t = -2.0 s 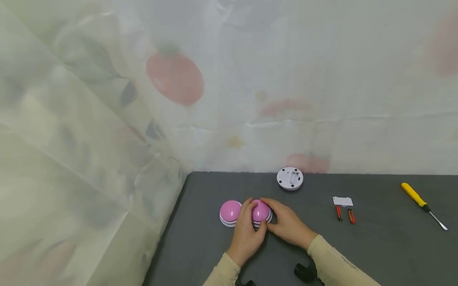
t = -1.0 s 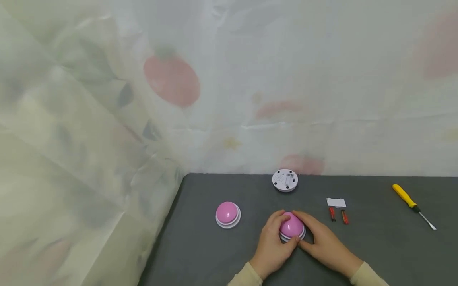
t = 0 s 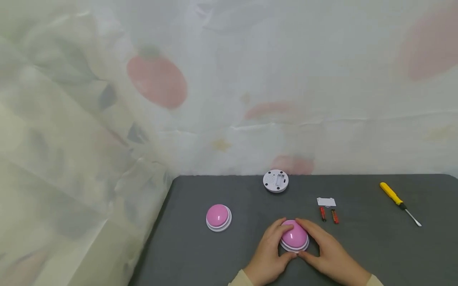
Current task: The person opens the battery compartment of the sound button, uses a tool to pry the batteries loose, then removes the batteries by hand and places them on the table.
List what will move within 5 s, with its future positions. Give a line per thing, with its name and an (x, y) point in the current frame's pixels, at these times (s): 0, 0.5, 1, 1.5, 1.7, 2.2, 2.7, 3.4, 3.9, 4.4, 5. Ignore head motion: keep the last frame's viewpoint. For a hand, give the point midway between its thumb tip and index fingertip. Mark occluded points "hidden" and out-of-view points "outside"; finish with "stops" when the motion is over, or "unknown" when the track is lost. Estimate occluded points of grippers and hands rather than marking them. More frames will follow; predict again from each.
pink and white sound button: (294, 237) (293, 232) (294, 231) (293, 227) (293, 230) (296, 238) (300, 241) (298, 245) (297, 244) (296, 241) (295, 240)
white battery cover: hidden hidden hidden hidden hidden (292, 232) (295, 238) (295, 252) (295, 251) stops
left hand: (291, 242) (287, 234) (285, 236) (281, 229) (279, 227) (279, 228) (284, 235) (296, 242) (296, 246) (293, 243) (291, 240)
right hand: (293, 238) (296, 243) (298, 240) (299, 232) (300, 228) (298, 230) (302, 231) (298, 231) (295, 238) (295, 240) (293, 250)

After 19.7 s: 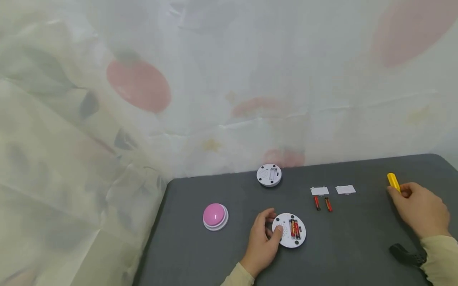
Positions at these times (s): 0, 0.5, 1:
right hand: (396, 191) (401, 193) (388, 176)

